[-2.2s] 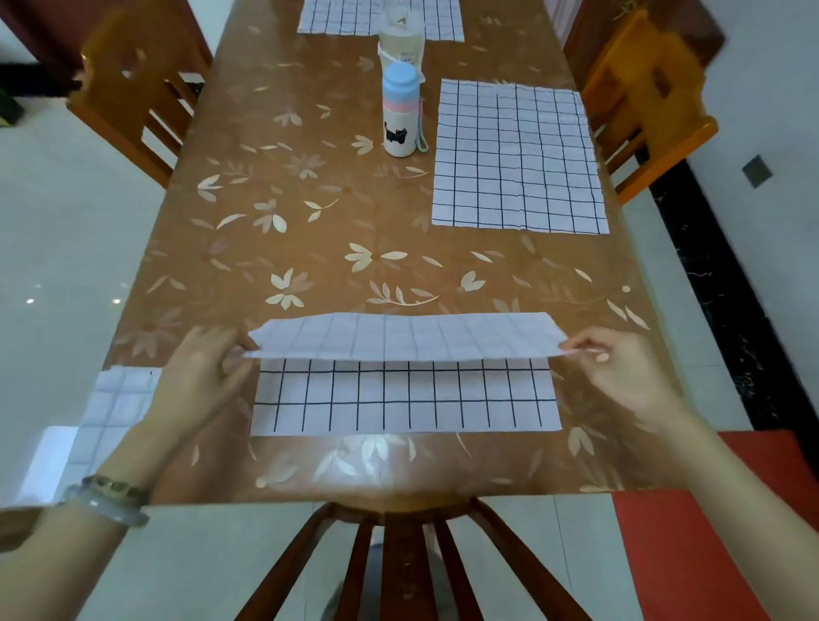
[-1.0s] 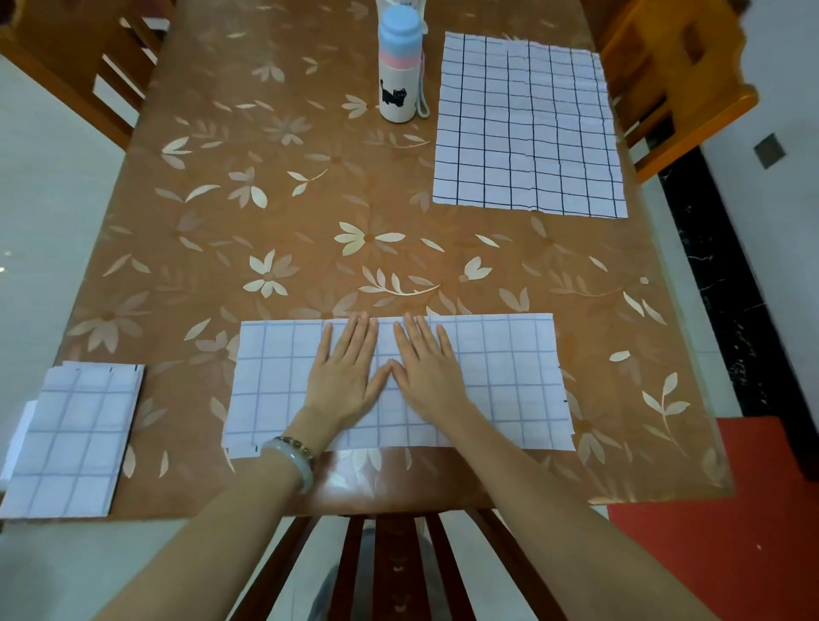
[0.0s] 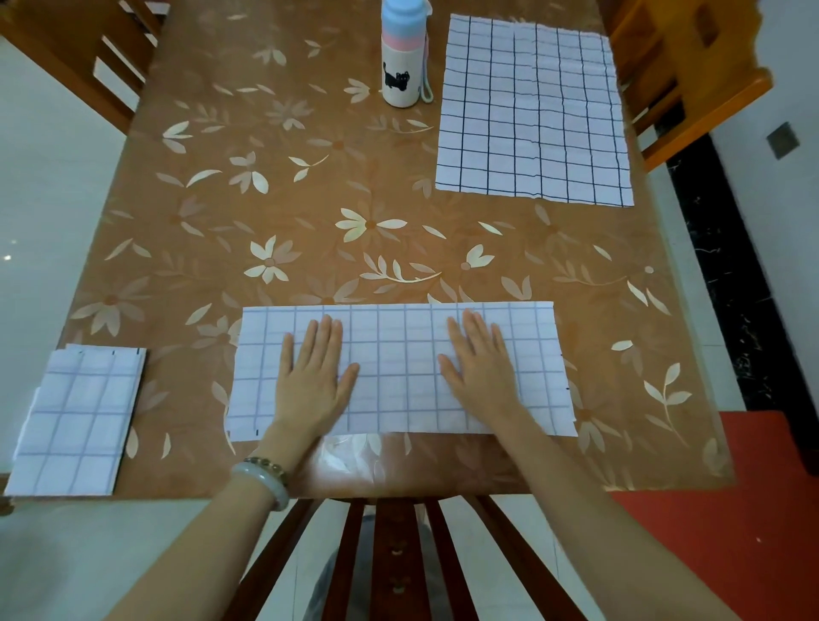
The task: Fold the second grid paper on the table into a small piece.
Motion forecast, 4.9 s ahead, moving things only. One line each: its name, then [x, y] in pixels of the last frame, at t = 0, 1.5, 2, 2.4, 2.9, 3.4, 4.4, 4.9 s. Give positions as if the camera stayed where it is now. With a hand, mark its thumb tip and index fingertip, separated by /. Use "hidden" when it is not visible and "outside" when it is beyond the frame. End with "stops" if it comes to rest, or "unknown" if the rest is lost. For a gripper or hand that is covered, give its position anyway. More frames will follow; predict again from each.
white grid-patterned sheet: [401, 368] [333, 371] [325, 374] [402, 368] [412, 371] stops
left hand: [353, 362]/[332, 327] [168, 349]/[162, 335] [200, 329]/[211, 312] [395, 331]/[394, 319] [471, 357]/[438, 327] [384, 352]/[353, 309] [378, 353]/[348, 313] [440, 357]/[408, 310]
right hand: [442, 354]/[453, 320] [334, 377]/[337, 331] [330, 383]/[329, 330] [439, 353]/[433, 335] [481, 345]/[473, 353] [485, 342]/[493, 332] [431, 338]/[443, 301] [437, 337]/[452, 301]

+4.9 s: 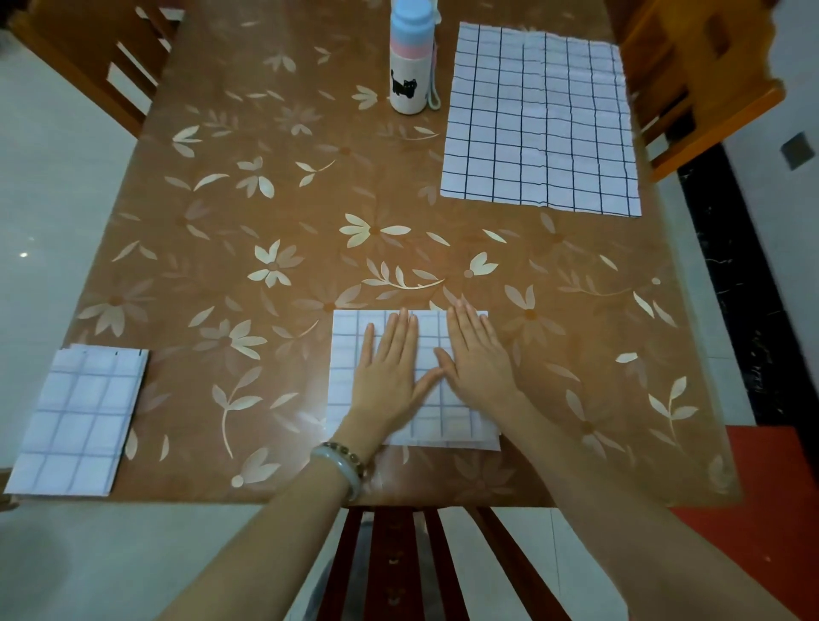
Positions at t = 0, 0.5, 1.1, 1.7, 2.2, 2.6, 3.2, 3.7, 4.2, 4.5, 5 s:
white grid-patterned sheet: [412, 378] [411, 378] [411, 377] [411, 376] [372, 384] [374, 383] [393, 387] [415, 382] stops
left hand: [440, 365]/[409, 317] [364, 382]/[343, 343] [366, 383]/[342, 341] [347, 378]/[352, 344] [317, 395]/[313, 347] [298, 402]/[307, 340] [371, 401]/[379, 321] [437, 402]/[437, 349] [413, 371]/[397, 323] [405, 367]/[394, 330] [389, 384]/[381, 340]
right hand: [438, 344]/[454, 309] [438, 347]/[454, 313] [410, 374]/[414, 338] [407, 374]/[413, 339] [376, 398]/[385, 340] [374, 413]/[384, 318] [394, 410]/[404, 326] [455, 404]/[456, 353] [497, 367]/[489, 346] [421, 364]/[432, 332] [442, 375]/[462, 334]

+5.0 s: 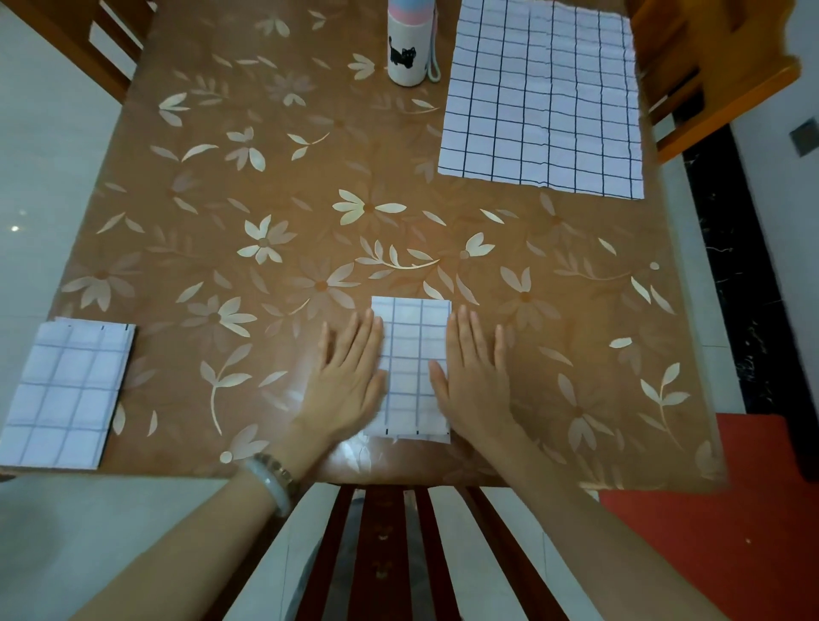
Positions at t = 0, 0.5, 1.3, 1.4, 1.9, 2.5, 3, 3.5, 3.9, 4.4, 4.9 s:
white grid-patterned sheet: [408, 366] [407, 365] [412, 362] [414, 362] [333, 347] [71, 475] outside outside outside outside outside
left hand: [380, 364]/[373, 319] [381, 403]/[368, 365] [402, 347]/[383, 326] [403, 349]/[399, 341] [297, 355]/[303, 342] outside outside outside outside outside outside
right hand: [434, 356]/[456, 316] [419, 410]/[432, 367] [430, 400]/[436, 368] [432, 393]/[436, 359] [377, 433]/[373, 388] [127, 504]/[126, 475] outside outside outside outside outside

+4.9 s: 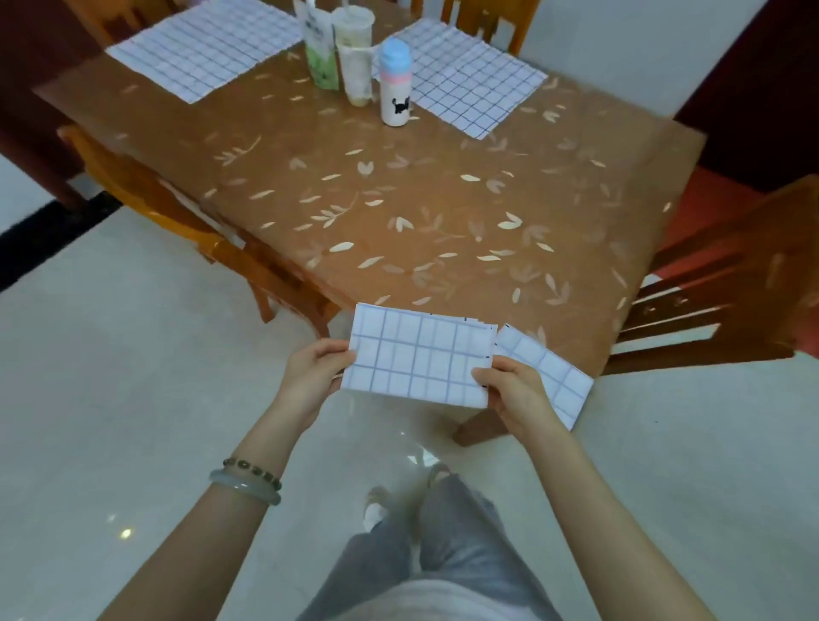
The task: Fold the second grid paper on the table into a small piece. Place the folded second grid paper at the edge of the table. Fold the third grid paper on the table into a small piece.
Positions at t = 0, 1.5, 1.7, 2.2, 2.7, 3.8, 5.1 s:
white grid-patterned sheet: [420, 355] [433, 306] stops
left hand: [354, 355]/[357, 348] [391, 278]/[393, 273] [385, 277]/[388, 271] [398, 282]/[390, 254] [392, 186]/[355, 137] [569, 234]/[582, 155] outside
right hand: [472, 381]/[467, 372] [469, 332]/[470, 332] [465, 331]/[467, 336] [458, 313]/[473, 302] [439, 193]/[473, 133] [606, 293]/[725, 263] outside

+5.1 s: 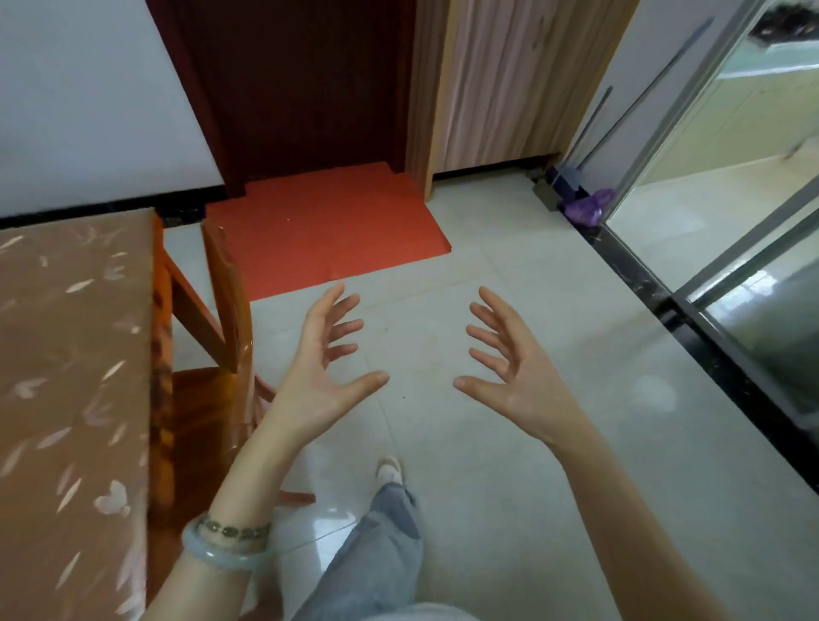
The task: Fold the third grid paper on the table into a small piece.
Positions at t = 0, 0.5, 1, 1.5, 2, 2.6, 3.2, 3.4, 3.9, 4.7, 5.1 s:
left hand: [387, 371]/[346, 284] [334, 190]/[285, 134] [269, 112]/[221, 72] [183, 63]/[122, 52] [46, 39]/outside outside outside outside outside outside outside
right hand: [454, 383]/[477, 294] [380, 184]/[382, 116] [301, 102]/[288, 54] [205, 68]/[176, 23] [64, 25]/outside outside outside outside outside outside outside

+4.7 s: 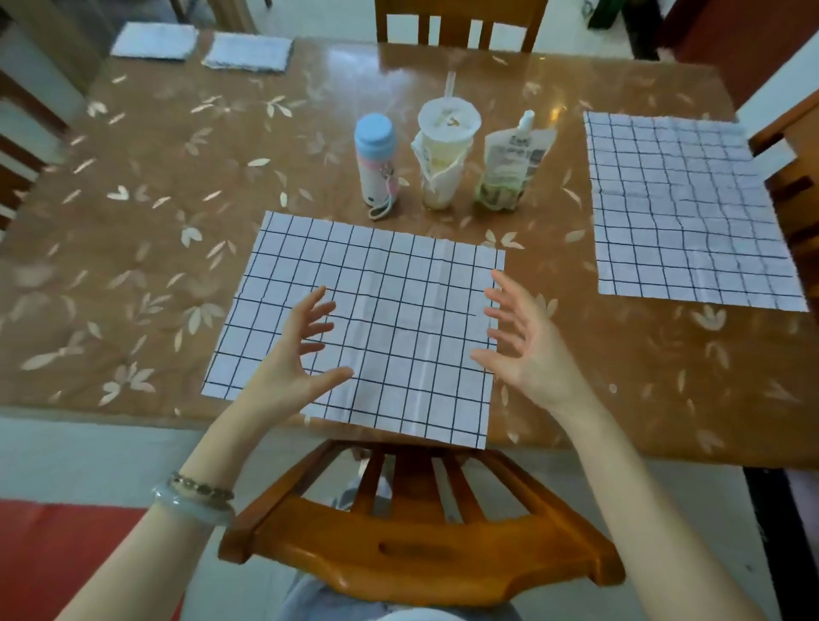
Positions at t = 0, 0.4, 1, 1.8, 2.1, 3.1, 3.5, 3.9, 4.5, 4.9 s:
white grid-patterned sheet: [365, 323] [366, 322] [384, 326] [418, 331] [420, 338] [420, 304] [417, 303] [419, 316] [414, 321] [413, 327]
left hand: [354, 368]/[327, 290] [327, 351]/[319, 312] [325, 338]/[316, 299] [339, 294]/[320, 265] [310, 241]/[316, 222] [301, 206]/[305, 194] [266, 248]/[269, 243] [273, 336]/[286, 329] [390, 305]/[387, 278] [387, 301]/[379, 273]
right hand: [467, 351]/[491, 273] [403, 353]/[418, 300] [422, 357]/[431, 309] [516, 292]/[520, 278] [541, 257]/[539, 242] [545, 218]/[542, 218] [577, 271]/[562, 261] [572, 340]/[547, 330] [431, 297]/[432, 276] [426, 299]/[438, 276]

